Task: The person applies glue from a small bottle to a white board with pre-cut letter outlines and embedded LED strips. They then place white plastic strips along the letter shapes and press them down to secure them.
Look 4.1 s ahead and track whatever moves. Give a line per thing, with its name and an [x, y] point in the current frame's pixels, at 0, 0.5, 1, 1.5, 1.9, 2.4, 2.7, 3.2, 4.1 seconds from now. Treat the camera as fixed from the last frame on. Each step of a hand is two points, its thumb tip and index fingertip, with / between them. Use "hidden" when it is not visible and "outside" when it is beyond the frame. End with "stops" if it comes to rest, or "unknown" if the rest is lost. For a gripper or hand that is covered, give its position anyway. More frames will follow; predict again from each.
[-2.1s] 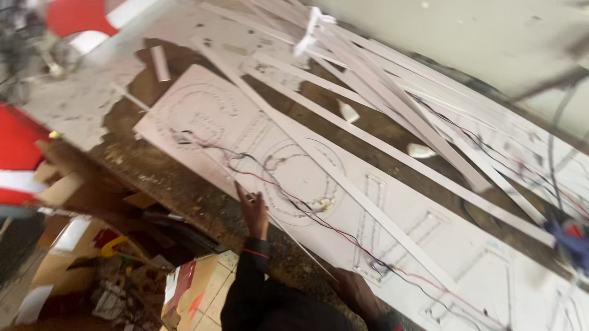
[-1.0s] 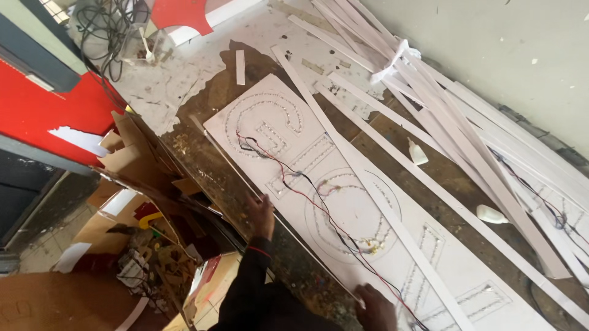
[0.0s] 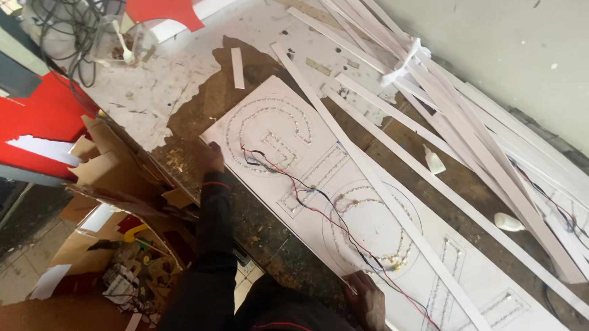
long white plastic strip: [344, 279] [348, 286] [343, 287] [338, 275] [340, 281] [332, 279] [334, 274] [335, 275] [328, 274]
left hand: [211, 144]/[197, 138] [203, 135]/[204, 140] [206, 140]/[206, 143] [193, 148]/[197, 134] [188, 138]/[190, 135] [194, 137]/[186, 136] [200, 139]/[192, 136] [190, 137]/[196, 133] [197, 138]/[198, 137]
right hand: [343, 283]/[344, 277] [346, 290]/[347, 284] [342, 292]/[341, 285] [335, 275]/[335, 269] [329, 293]/[337, 269] [323, 283]/[326, 269] [328, 276]/[332, 272] [336, 273]/[336, 274] [318, 272]/[315, 264]

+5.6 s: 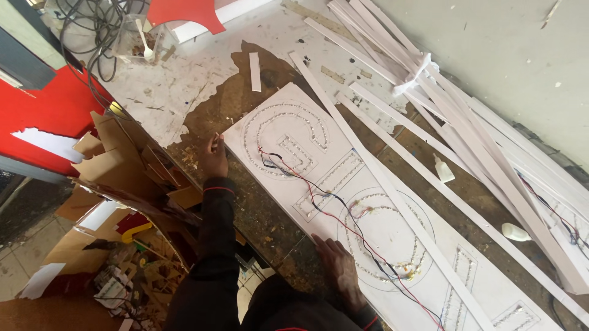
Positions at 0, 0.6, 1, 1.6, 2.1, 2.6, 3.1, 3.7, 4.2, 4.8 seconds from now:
long white plastic strip: [347, 281] [350, 281] [352, 281] [351, 281] [351, 281] [351, 282] [350, 280] [354, 284] [359, 291] [356, 293]
small white glue bottle: [515, 233] [515, 233] [515, 233] [515, 233] [515, 233] [515, 233] [515, 233] [515, 233] [515, 233] [502, 222]
left hand: [222, 137]/[218, 134] [221, 137]/[217, 134] [220, 137]/[217, 135] [220, 137]/[214, 130] [222, 138]/[218, 130] [225, 138]/[216, 131] [214, 146]/[215, 130] [230, 141]/[218, 129] stops
right hand: [317, 250]/[314, 235] [318, 250]/[313, 235] [319, 251]/[314, 235] [318, 248]/[314, 234] [318, 247]/[314, 235] [318, 247]/[314, 234] [318, 246]/[314, 233] [320, 246]/[317, 231] [430, 194]/[436, 193] [500, 229]/[508, 224]

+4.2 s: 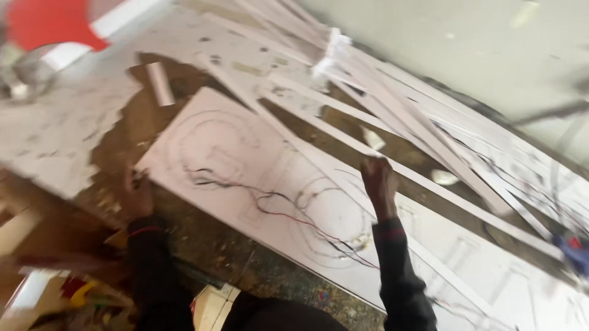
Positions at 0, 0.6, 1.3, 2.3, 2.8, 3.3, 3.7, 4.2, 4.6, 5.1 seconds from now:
long white plastic strip: [322, 276] [321, 278] [314, 280] [277, 254] [281, 252] stops
small white glue bottle: [445, 177] [427, 171] [307, 127] [155, 146] [147, 149] [142, 145] [144, 144] [145, 142] [145, 144] [148, 146]
left hand: [152, 169]/[133, 163] [146, 170]/[129, 162] [145, 174]/[124, 167] [131, 170]/[122, 162] stops
right hand: [359, 166]/[365, 163] [426, 179]/[431, 173] [310, 133]/[310, 128] [146, 149]/[158, 149] [140, 154]/[151, 146] [135, 153]/[144, 142] [135, 151]/[145, 143] [137, 149]/[144, 141] [138, 151]/[144, 138] [142, 151]/[147, 143]

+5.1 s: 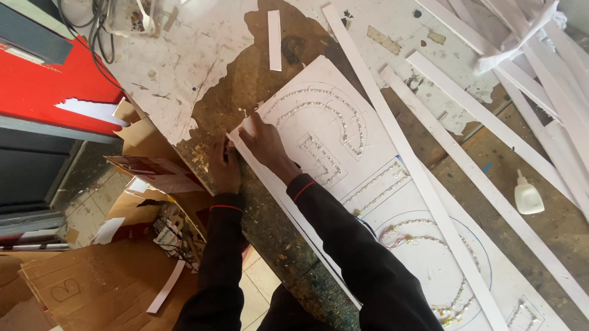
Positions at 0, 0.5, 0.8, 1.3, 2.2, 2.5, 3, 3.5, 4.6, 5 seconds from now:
long white plastic strip: [348, 291] [347, 289] [350, 293] [364, 294] [368, 290] [373, 295] stops
small white glue bottle: [248, 126] [245, 123] [253, 133] [345, 201] [387, 254] [408, 283] outside outside outside outside
left hand: [230, 142]/[223, 129] [228, 142]/[223, 128] [228, 143]/[222, 129] [234, 146]/[231, 131] [227, 149]/[222, 135] [328, 226]/[334, 216] outside outside outside outside
right hand: [241, 128]/[247, 118] [237, 126]/[244, 112] [242, 135]/[255, 132] [340, 196]/[341, 189] [389, 257]/[385, 246] [405, 290]/[408, 284] outside outside outside outside

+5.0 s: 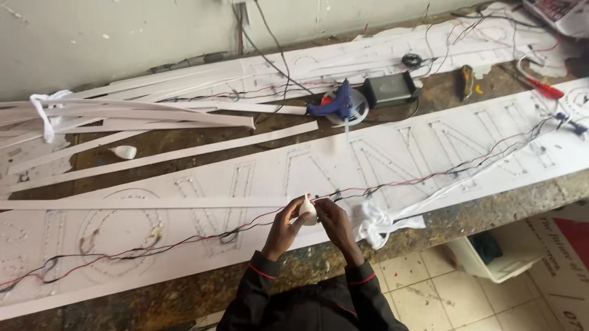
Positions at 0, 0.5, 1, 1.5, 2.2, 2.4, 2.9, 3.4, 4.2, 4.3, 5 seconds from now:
small white glue bottle: [307, 211] [380, 167] [425, 127] [457, 115] [407, 153] [380, 184] [308, 239] [280, 265] [310, 291] stops
yellow and black utility knife: [467, 82] [467, 82] [467, 82] [471, 75] [418, 136] [394, 174] [328, 231] [302, 248] [329, 275] [330, 276] [332, 283]
left hand: [310, 214]/[309, 195] [387, 171]/[380, 158] [432, 126]/[425, 117] [461, 111]/[454, 103] [417, 151]/[404, 143] [385, 182]/[373, 173] [312, 233]/[306, 227] [283, 258]/[286, 255] [309, 284]/[316, 284] [311, 286]/[318, 286] [315, 289]/[320, 285]
right hand: [315, 208]/[312, 202] [389, 166]/[383, 161] [431, 121]/[424, 117] [457, 86]/[473, 81] [429, 121]/[428, 116] [383, 154]/[374, 153] [318, 218]/[311, 220] [298, 250]/[293, 239] [326, 279]/[320, 269] [327, 281]/[321, 271] [327, 288]/[322, 278]

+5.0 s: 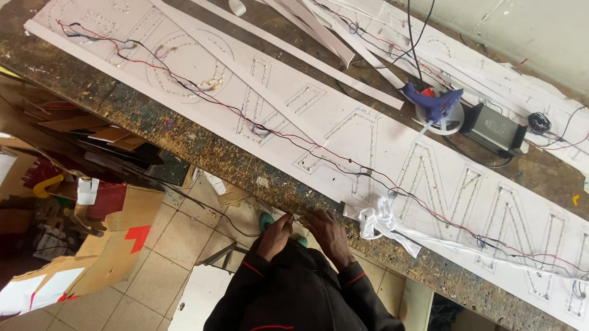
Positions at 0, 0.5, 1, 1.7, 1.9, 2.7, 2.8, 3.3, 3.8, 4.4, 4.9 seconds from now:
small white glue bottle: [286, 223] hidden hidden [287, 222] [288, 220] [290, 211] [289, 204] [237, 142] [171, 65] [145, 48] [158, 52]
yellow and black utility knife: [310, 222] [313, 219] [310, 221] [309, 227] [316, 226] [325, 209] [321, 204] [319, 207] hidden hidden hidden
left hand: [289, 223]/[295, 225] [289, 221]/[296, 224] [288, 220]/[294, 223] [289, 221]/[292, 220] [288, 220]/[292, 218] [292, 201]/[297, 196] [291, 194]/[297, 192] [236, 133]/[240, 129] [168, 62]/[168, 55] [154, 52]/[157, 45] [151, 53]/[155, 48]
right hand: [302, 225]/[303, 216] [301, 224]/[303, 215] [299, 223]/[303, 215] [297, 225]/[303, 222] [304, 222]/[309, 218] [318, 206]/[321, 205] [315, 202]/[316, 201] [233, 147]/[240, 135] [168, 70]/[177, 64] [139, 53]/[148, 46] [149, 57]/[161, 57]

